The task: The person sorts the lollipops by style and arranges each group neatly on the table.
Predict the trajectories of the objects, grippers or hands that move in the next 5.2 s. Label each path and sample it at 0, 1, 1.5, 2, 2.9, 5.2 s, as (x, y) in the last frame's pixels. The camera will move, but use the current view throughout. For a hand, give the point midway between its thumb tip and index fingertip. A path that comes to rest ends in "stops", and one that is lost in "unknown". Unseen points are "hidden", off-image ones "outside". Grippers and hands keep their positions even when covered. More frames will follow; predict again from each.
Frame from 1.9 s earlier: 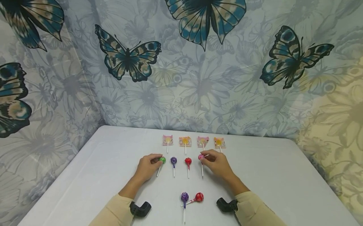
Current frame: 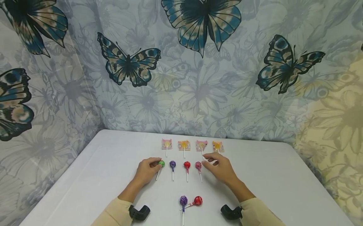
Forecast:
red round lollipop: (197, 201) (197, 201) (197, 201) (197, 201) (199, 202) (218, 166)
right hand: (208, 160) (213, 181) (206, 191) (199, 198) (200, 203) (221, 167)

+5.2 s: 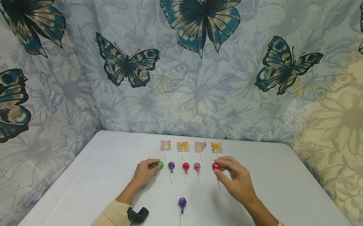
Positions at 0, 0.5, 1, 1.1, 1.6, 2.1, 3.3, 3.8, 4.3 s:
red round lollipop: (217, 167) (214, 160) (211, 161) (210, 161) (209, 164) stops
right hand: (220, 168) (218, 160) (214, 160) (214, 161) (213, 164) (213, 165) (214, 161) (207, 177) (192, 190)

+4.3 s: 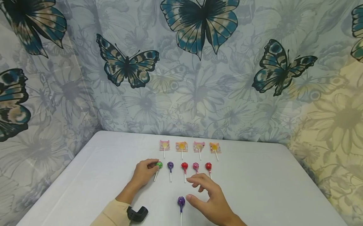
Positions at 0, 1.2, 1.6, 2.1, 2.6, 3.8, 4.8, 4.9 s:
purple round lollipop: (181, 202) (181, 203) (182, 202) (190, 190) (204, 177) (221, 161) (220, 166) (219, 166)
right hand: (191, 188) (182, 204) (183, 203) (192, 191) (208, 178) (226, 160) (225, 165) (225, 165)

